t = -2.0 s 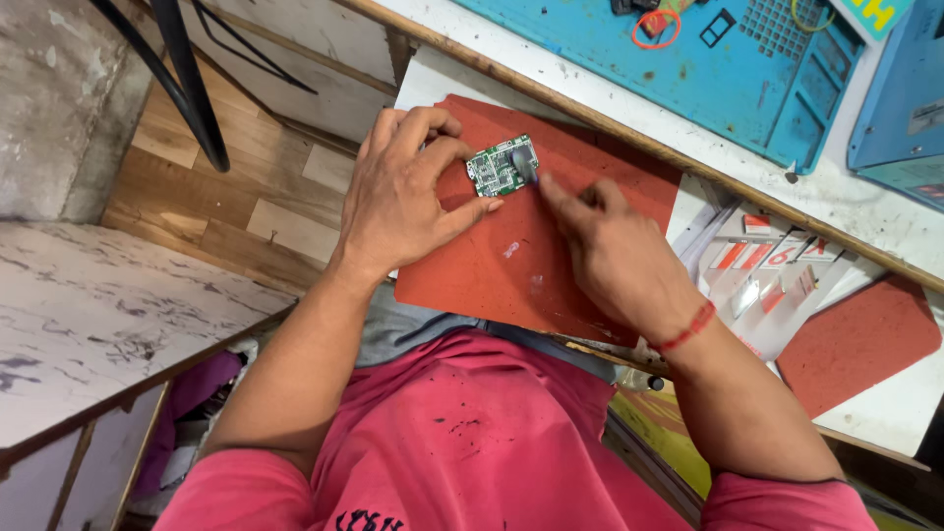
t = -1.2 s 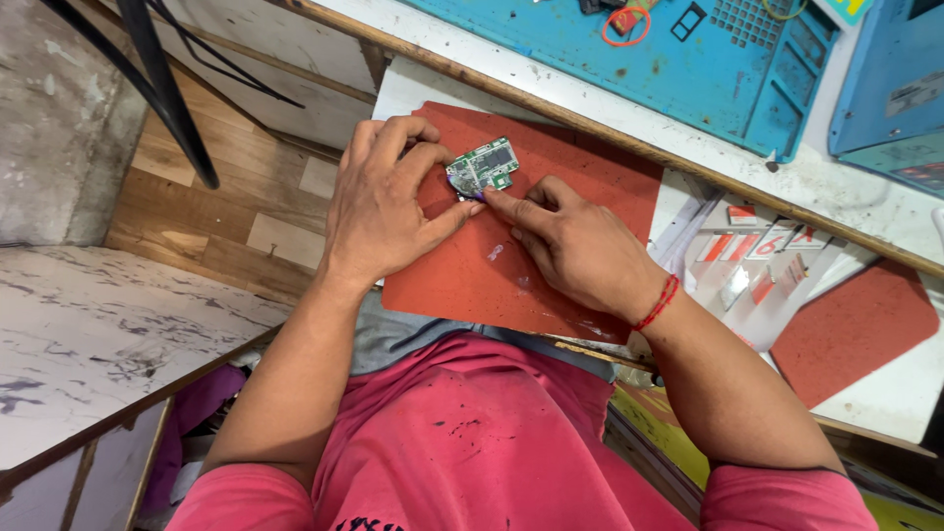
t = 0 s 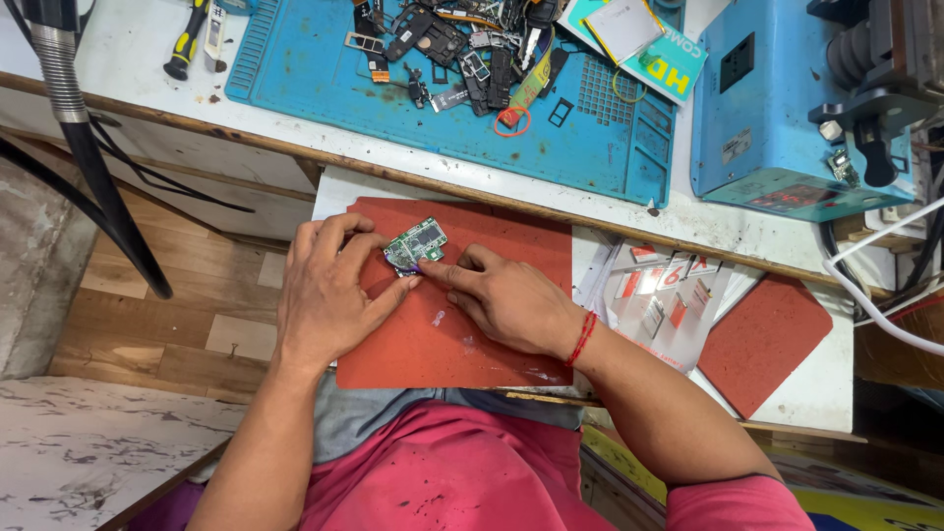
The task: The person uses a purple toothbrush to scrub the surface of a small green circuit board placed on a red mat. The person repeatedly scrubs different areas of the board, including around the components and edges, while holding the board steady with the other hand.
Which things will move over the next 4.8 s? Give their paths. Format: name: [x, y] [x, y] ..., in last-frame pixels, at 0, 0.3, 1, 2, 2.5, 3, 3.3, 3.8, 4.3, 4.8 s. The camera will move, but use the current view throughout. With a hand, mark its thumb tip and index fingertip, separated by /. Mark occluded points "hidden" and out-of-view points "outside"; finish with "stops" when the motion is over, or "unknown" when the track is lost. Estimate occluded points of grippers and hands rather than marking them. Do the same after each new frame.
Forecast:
purple toothbrush: [413, 265] [413, 266] [413, 265] [432, 215] [418, 222] [433, 231] [427, 259] [435, 230] stops
left hand: [410, 285]/[384, 244] [409, 284]/[385, 245] [410, 283]/[384, 243] [408, 274]/[373, 235] [409, 275]/[370, 228] [411, 274]/[374, 239] [409, 277]/[372, 242] [403, 278]/[365, 252] [400, 271]/[367, 246] [416, 280]/[364, 260]
right hand: [453, 300]/[422, 265] [452, 300]/[420, 265] [452, 299]/[421, 264] [480, 245]/[441, 211] [477, 255]/[429, 222] [486, 262]/[435, 227] [476, 294]/[439, 257] [476, 265]/[447, 229] [471, 270]/[445, 232] [481, 269]/[450, 228]

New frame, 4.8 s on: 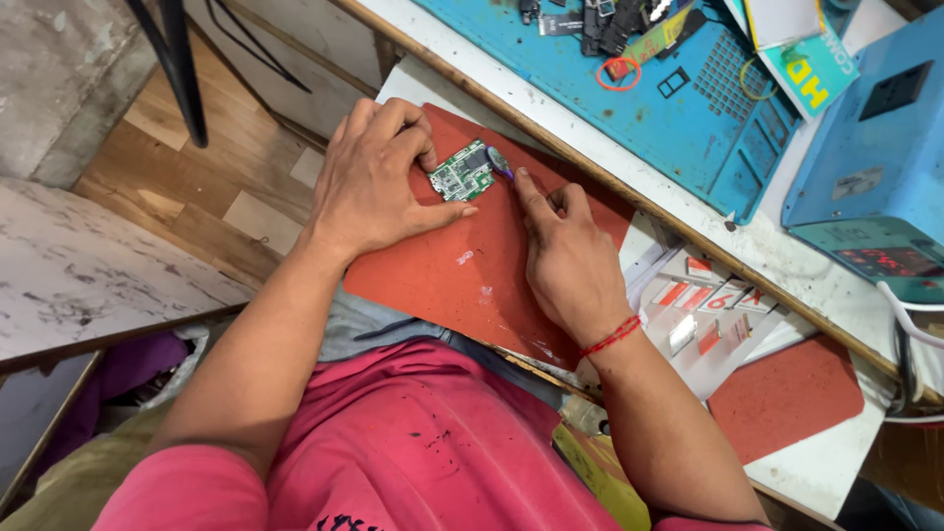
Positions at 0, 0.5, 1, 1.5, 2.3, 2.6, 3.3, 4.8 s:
purple toothbrush: [507, 173] [516, 170] [490, 184] [489, 181] [490, 166] [466, 195] [464, 200] [478, 193]
small green circuit board: [463, 173] [468, 175] [466, 174] [464, 172] [463, 178] [466, 174] [466, 180] [484, 190]
left hand: [467, 212]/[422, 173] [464, 209]/[427, 169] [467, 213]/[426, 169] [464, 214]/[430, 152] [461, 215]/[438, 159] [455, 215]/[444, 138] [457, 219]/[445, 149] outside
right hand: [537, 224]/[519, 171] [533, 212]/[537, 173] [526, 231]/[500, 188] [522, 223]/[499, 183] [529, 222]/[498, 172] [507, 238]/[468, 194] [504, 243]/[478, 203] [515, 240]/[491, 199]

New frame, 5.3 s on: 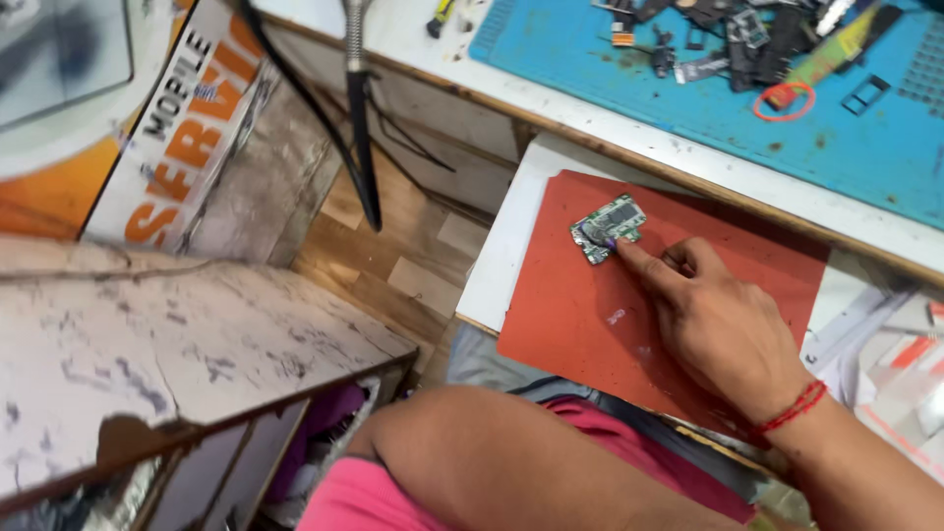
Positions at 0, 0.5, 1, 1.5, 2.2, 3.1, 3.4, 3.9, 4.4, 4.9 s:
purple toothbrush: [609, 240] [613, 244] [610, 242] [634, 237] [627, 217] [616, 213] [629, 208] [581, 256] [582, 252] [630, 218]
small green circuit board: [608, 227] [608, 227] [615, 220] [592, 247] [595, 232] [591, 230] [594, 228] [591, 230] [594, 228] [617, 217]
left hand: [612, 290]/[560, 212] outside/[862, 454] [598, 261]/[587, 214] [600, 274]/[580, 233] [577, 268]/[568, 211] [575, 260]/[565, 207] [574, 261]/[565, 212] [580, 261]/[573, 209] [581, 262]/[574, 206] [606, 270]/[582, 202]
right hand: [666, 295]/[624, 244] [655, 312]/[626, 243] [662, 300]/[618, 240] [680, 280]/[651, 236] [672, 264]/[637, 214] [659, 252]/[627, 210] [659, 255]/[636, 209] [633, 308]/[590, 254] [632, 290]/[587, 250] [677, 268]/[645, 218]

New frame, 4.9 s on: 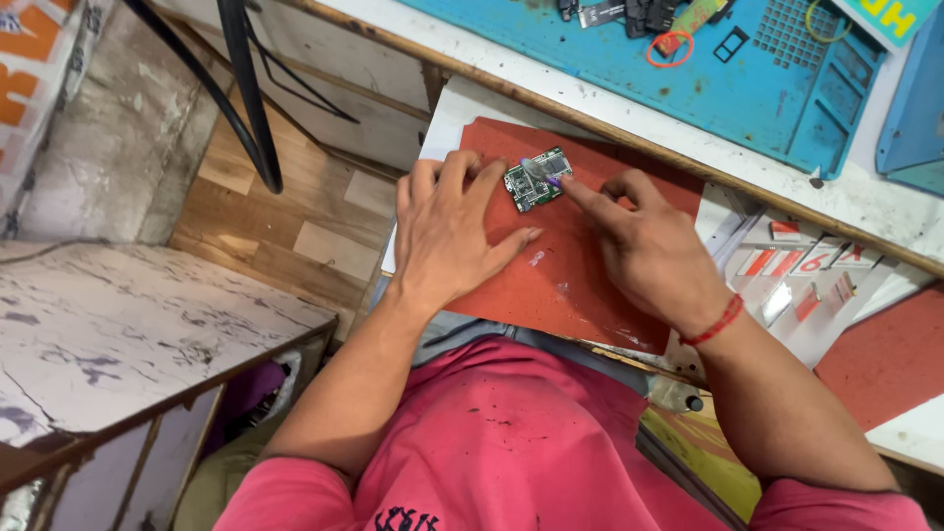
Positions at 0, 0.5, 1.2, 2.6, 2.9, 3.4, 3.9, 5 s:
purple toothbrush: [553, 180] [534, 198] [551, 173] [541, 173] [553, 192] [561, 165] stops
left hand: [533, 237]/[503, 166] [525, 219]/[502, 185] [523, 214]/[499, 178] [518, 216]/[506, 165] [515, 214]/[502, 165] [517, 214]/[501, 167] stops
right hand: [602, 228]/[567, 179] [573, 231]/[549, 194] [593, 215]/[560, 169] [586, 215]/[551, 172] [591, 239]/[564, 192] [604, 220]/[576, 166] [605, 215]/[571, 164] [591, 217]/[567, 161]

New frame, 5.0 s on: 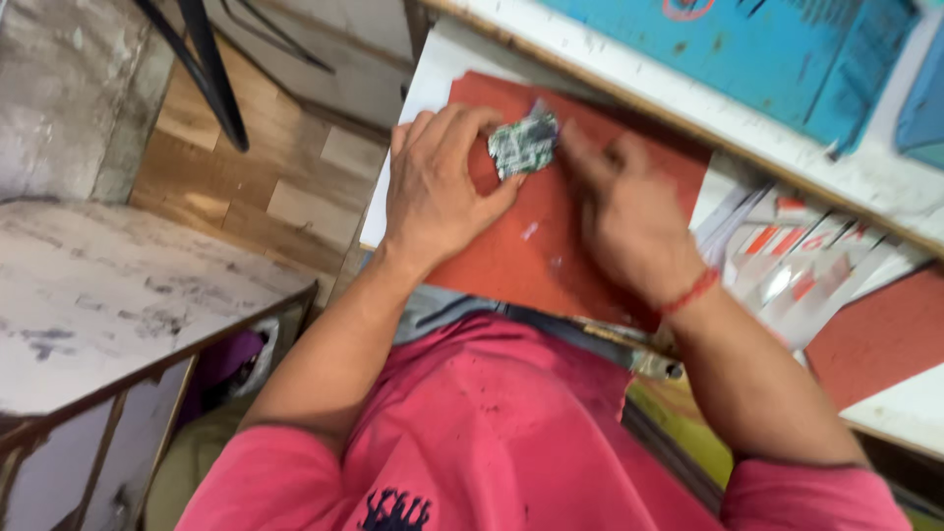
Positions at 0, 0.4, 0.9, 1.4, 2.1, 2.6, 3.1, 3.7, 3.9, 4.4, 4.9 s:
purple toothbrush: [555, 127] [512, 171] [523, 168] [512, 166] [549, 151] [550, 152] [552, 149] [563, 131] [552, 153] [569, 129] [557, 119]
left hand: [514, 177]/[495, 123] [512, 178]/[496, 121] [518, 177]/[502, 130] [519, 182]/[498, 124] [519, 188]/[497, 131] [516, 184]/[496, 140] [515, 189]/[494, 140] [511, 186]/[493, 143] [513, 184]/[492, 139] [516, 191]/[497, 136] [522, 190]/[497, 129]
right hand: [588, 186]/[563, 124] [569, 213]/[518, 170] [576, 209]/[532, 170] [573, 207]/[524, 168] [594, 195]/[551, 150] [590, 206]/[564, 152] [580, 195]/[562, 148] [584, 178]/[571, 128] [579, 200]/[560, 153] [603, 177]/[583, 120] [589, 173]/[566, 111]

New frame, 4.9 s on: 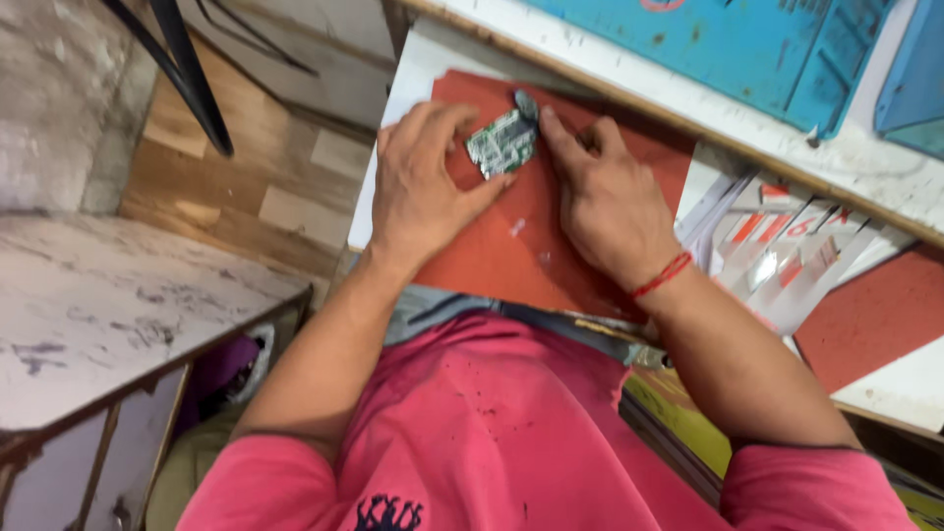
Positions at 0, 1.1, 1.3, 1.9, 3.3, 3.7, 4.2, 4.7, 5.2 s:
purple toothbrush: [537, 117] [496, 159] [520, 126] [482, 192] [487, 175] [488, 208] [498, 210] [507, 160] [503, 196]
small green circuit board: [503, 145] [498, 153] [497, 152] [494, 158] [508, 163] [509, 164] [505, 164] [503, 161] [498, 155]
left hand: [504, 188]/[476, 127] [490, 192]/[478, 116] [491, 191]/[477, 115] [502, 201]/[516, 195] [455, 234]/[467, 185] [455, 264]/[471, 208] [472, 255]/[485, 205] [483, 217]/[492, 175] [479, 245]/[491, 192]
right hand: [570, 170]/[546, 108] [546, 204]/[501, 160] [570, 176]/[535, 128] [514, 230]/[506, 184] [509, 194]/[539, 122] [517, 193]/[531, 133] [537, 183]/[534, 144] [538, 176]/[539, 138] [535, 172]/[535, 129]

